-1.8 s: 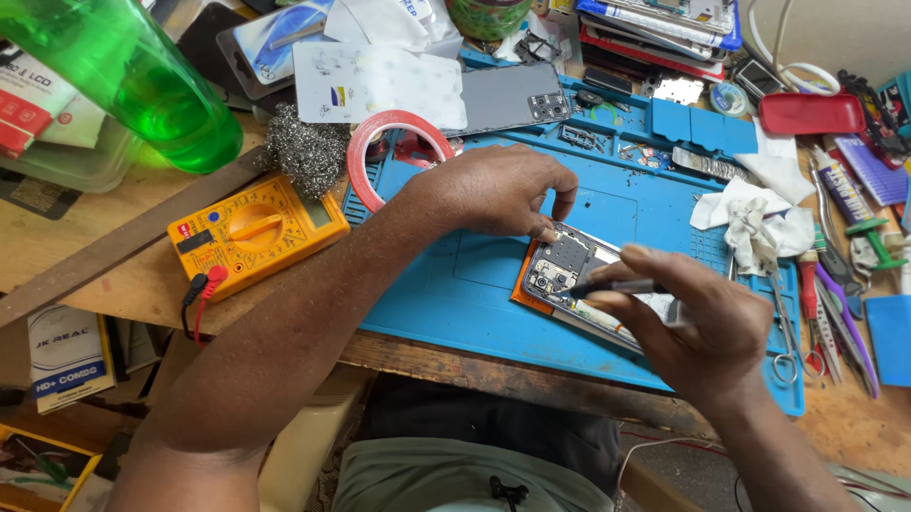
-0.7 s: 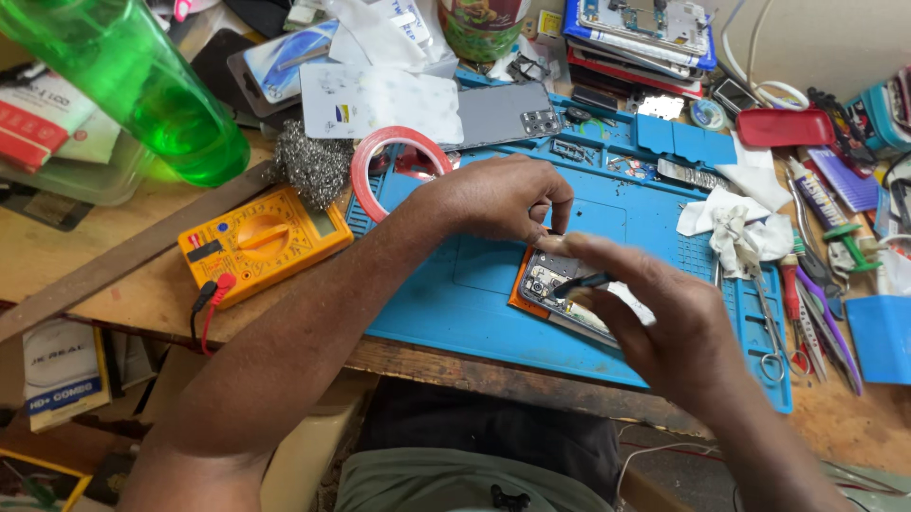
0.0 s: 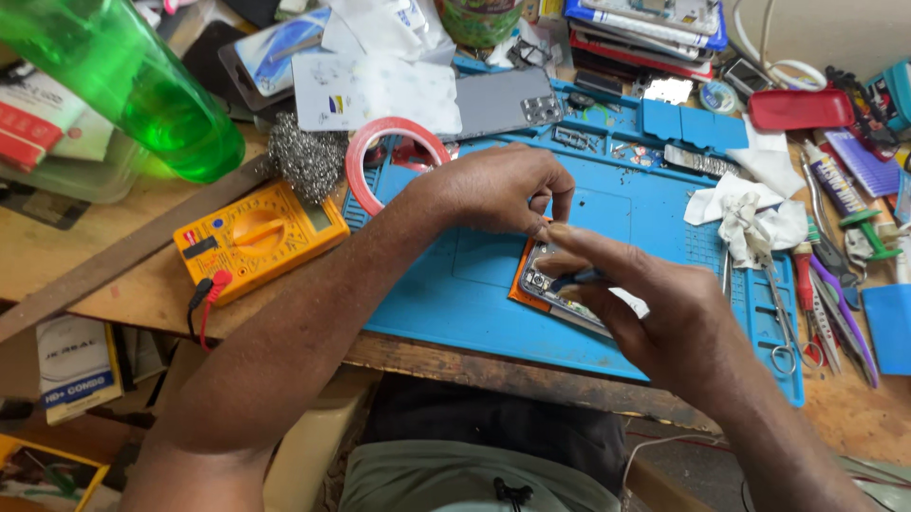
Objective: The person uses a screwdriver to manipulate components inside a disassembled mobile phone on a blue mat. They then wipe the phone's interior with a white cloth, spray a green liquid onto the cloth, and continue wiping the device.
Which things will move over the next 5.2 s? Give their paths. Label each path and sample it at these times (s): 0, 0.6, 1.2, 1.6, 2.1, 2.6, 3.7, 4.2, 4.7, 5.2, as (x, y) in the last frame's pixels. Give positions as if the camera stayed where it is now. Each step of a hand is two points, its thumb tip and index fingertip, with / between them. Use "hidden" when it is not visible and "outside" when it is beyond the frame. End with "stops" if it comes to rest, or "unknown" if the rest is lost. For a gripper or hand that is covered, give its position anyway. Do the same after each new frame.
black and silver precision screwdriver: (574, 280) (716, 184) (719, 137) (707, 139) (644, 219) (627, 225) (631, 232) (594, 255) (590, 243) (586, 248)
opened phone on orange backing: (587, 290) (614, 290) (612, 292) (613, 294) (608, 278) (605, 278) stops
left hand: (538, 243)/(552, 222) (541, 244)/(547, 223) (540, 256)/(534, 232) (549, 232)/(540, 220) (537, 228)/(533, 203) (541, 232)/(534, 206) (542, 227)/(538, 209) stops
right hand: (556, 295)/(545, 221) (683, 197)/(777, 110) (694, 146)/(771, 75) (678, 148)/(746, 79) (634, 229)/(684, 154) (616, 237)/(653, 172) (621, 245)/(660, 183) (565, 273)/(591, 219) (553, 258)/(576, 203) (562, 273)/(583, 210)

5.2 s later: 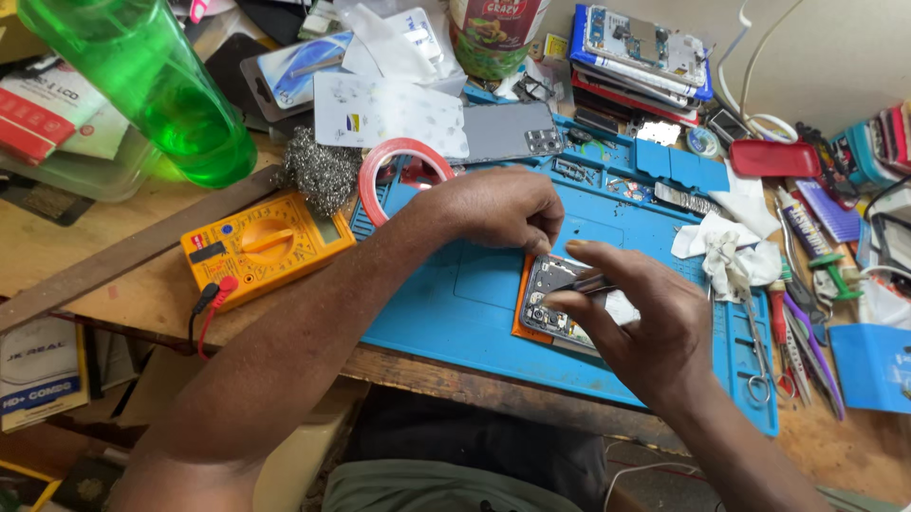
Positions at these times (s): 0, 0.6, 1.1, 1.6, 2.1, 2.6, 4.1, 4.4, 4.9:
black and silver precision screwdriver: (588, 283) (584, 278) (595, 279) (703, 212) (713, 214) (708, 215) (648, 234) (648, 235) (642, 257)
opened phone on orange backing: (589, 310) (589, 309) (591, 307) (603, 319) (604, 325) (602, 324) stops
right hand: (562, 305)/(588, 247) (545, 287)/(576, 223) (560, 299)/(588, 237) (682, 213)/(753, 166) (704, 211)/(761, 167) (703, 211)/(761, 166) (646, 230)/(681, 185) (645, 231)/(680, 189) (628, 262)/(672, 211)

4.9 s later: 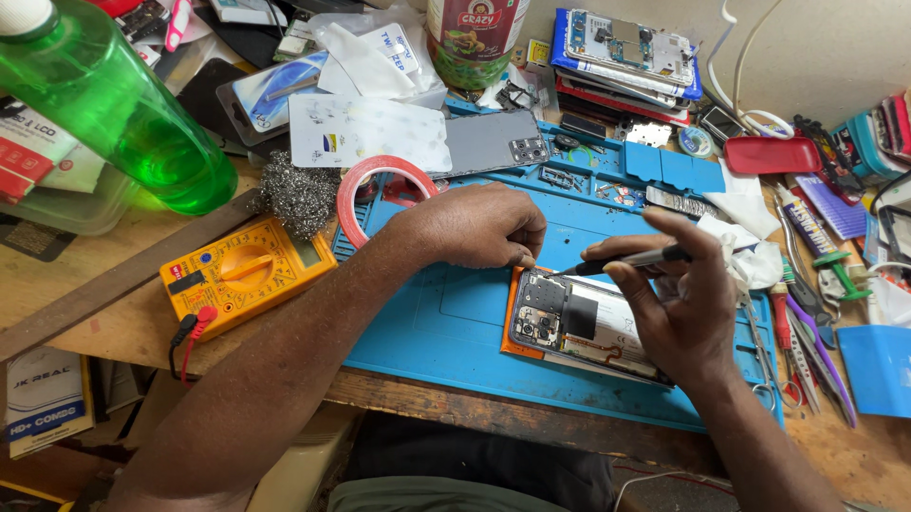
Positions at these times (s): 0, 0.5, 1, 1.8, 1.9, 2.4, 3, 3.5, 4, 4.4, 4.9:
black and silver precision screwdriver: (623, 262) (595, 248) (591, 254) (588, 254) (592, 257) (842, 245) (831, 299) (687, 245) (677, 270) (671, 268) (669, 269)
opened phone on orange backing: (589, 324) (588, 328) (585, 333) (590, 338) (589, 337) (596, 341) (547, 325) (545, 315) (528, 304) stops
left hand: (525, 268)/(523, 257) (519, 373)/(537, 236) (513, 367)/(523, 240) (518, 371)/(530, 244) (517, 369)/(529, 244) (516, 385)/(559, 264) (488, 357)/(522, 278) (517, 407)/(527, 311) (559, 394)/(560, 323) stops
right hand: (611, 267)/(649, 213) (569, 254)/(582, 193) (561, 267)/(584, 207) (555, 279)/(554, 216) (555, 272)/(570, 212) (816, 232)/outside (836, 286)/(909, 250) (680, 236)/(732, 188) (673, 256)/(711, 221) (663, 258)/(700, 223) (662, 258)/(700, 223)

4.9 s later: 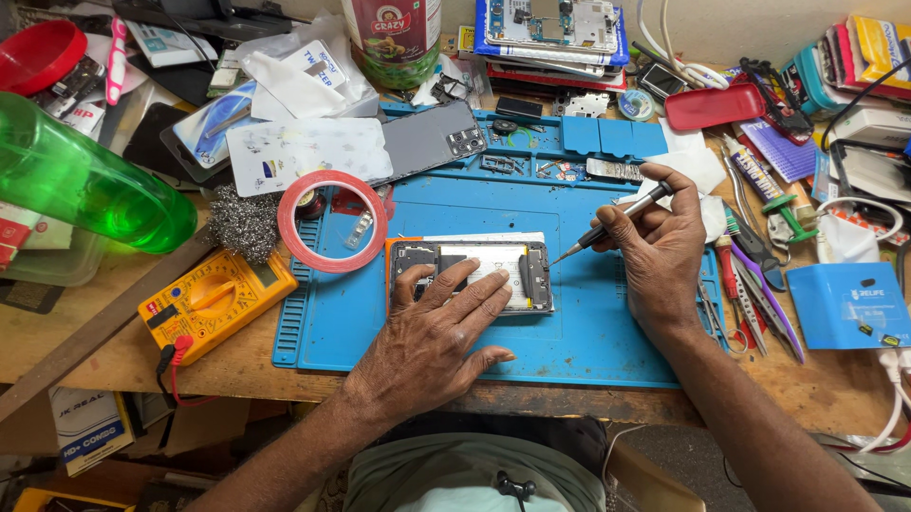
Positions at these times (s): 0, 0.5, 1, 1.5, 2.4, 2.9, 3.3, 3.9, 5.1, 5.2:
black and silver precision screwdriver: (613, 222) (613, 224) (616, 223) (578, 245) (566, 237) (563, 244) (566, 240) (648, 207) (621, 174) (627, 186)
left hand: (509, 360)/(506, 294) (508, 361)/(505, 295) (508, 358)/(506, 295) (526, 367)/(514, 280) (528, 379)/(515, 278) (528, 380)/(516, 279) (528, 379)/(516, 278) (530, 379)/(517, 279) (527, 370)/(512, 280) (527, 362)/(510, 277)
right hand: (603, 212)/(642, 170) (605, 212)/(641, 172) (606, 219)/(648, 176) (572, 263)/(583, 209) (548, 249)/(563, 193) (544, 264)/(541, 210) (547, 259)/(544, 204) (611, 208)/(674, 147) (607, 169)/(669, 111) (606, 194)/(663, 136)

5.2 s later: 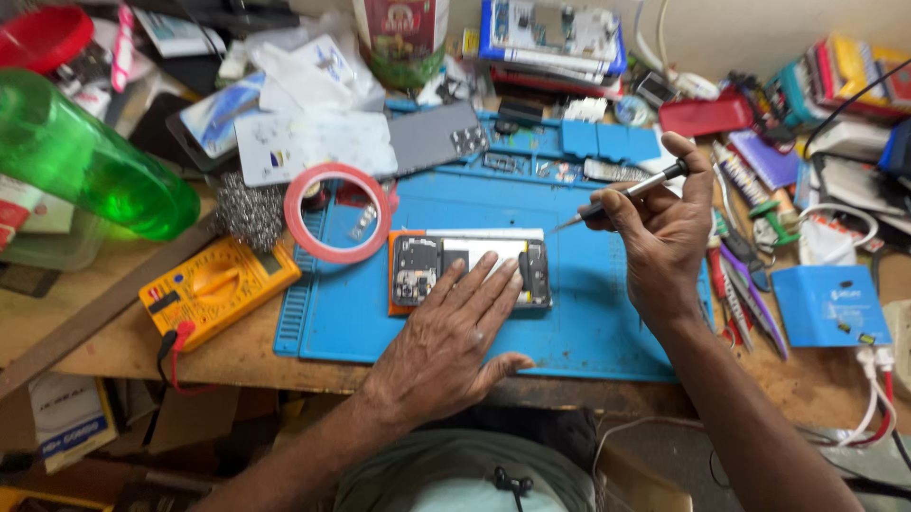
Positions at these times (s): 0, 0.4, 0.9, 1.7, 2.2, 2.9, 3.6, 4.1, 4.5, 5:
black and silver precision screwdriver: (626, 195) (619, 248) (615, 250) (611, 260) (577, 262) (575, 246) (569, 237) (652, 189) (625, 159) (625, 161)
right hand: (606, 202)/(661, 148) (609, 248)/(660, 202) (607, 249)/(657, 202) (591, 261)/(647, 216) (559, 276)/(558, 229) (567, 267)/(564, 212) (549, 256)/(559, 193) (630, 188)/(690, 127) (603, 167)/(651, 114) (605, 165)/(653, 112)

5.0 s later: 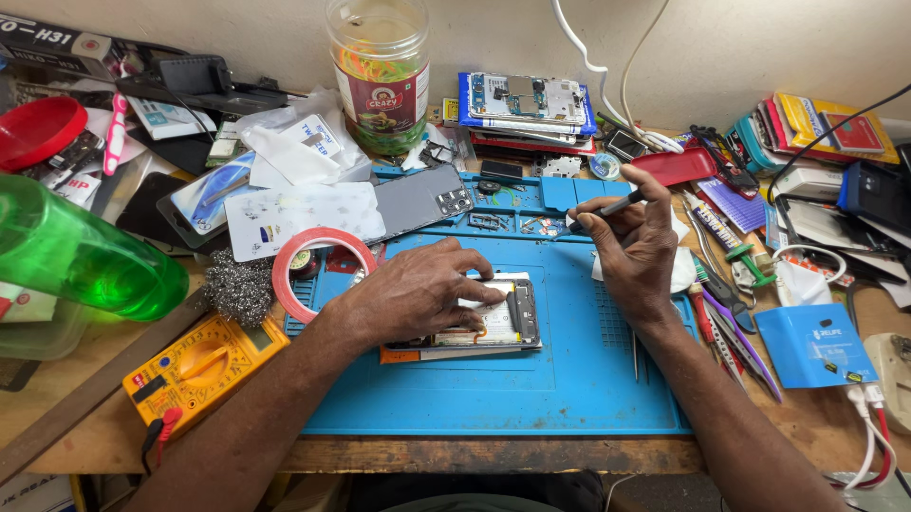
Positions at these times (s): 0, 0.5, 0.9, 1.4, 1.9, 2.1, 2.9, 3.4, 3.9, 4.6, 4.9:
black and silver precision screwdriver: (604, 212) (588, 276) (575, 279) (575, 279) (575, 280) (574, 281) (576, 282) (563, 317) (550, 319) (569, 323) (562, 315)
left hand: (479, 331)/(501, 305) (483, 329)/(500, 292) (482, 327)/(499, 292) (481, 327)/(499, 292) (482, 327)/(501, 293) (482, 326)/(499, 291) (481, 329)/(499, 291) (490, 338)/(501, 292) (482, 350)/(496, 290) stops
right hand: (586, 216)/(624, 167) (569, 272)/(609, 222) (559, 275)/(596, 227) (557, 275)/(594, 228) (558, 274)/(596, 228) (557, 276)/(596, 228) (557, 277)/(597, 229) (545, 333)/(579, 295) (543, 327)/(543, 289) (569, 332)/(580, 302) (545, 324)/(577, 287)

